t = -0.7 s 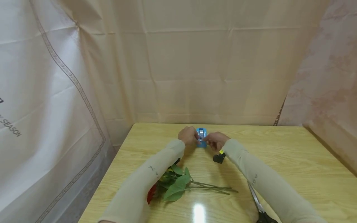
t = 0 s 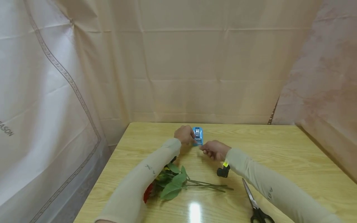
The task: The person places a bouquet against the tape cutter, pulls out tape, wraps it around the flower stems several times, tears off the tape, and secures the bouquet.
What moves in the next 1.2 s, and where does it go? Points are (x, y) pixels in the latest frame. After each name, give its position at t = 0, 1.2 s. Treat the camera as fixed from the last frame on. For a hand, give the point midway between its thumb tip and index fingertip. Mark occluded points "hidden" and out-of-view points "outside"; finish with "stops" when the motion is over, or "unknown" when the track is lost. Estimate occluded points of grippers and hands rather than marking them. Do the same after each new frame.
strip of clear tape: (199, 143) (201, 153)
right hand: (201, 149) (204, 162)

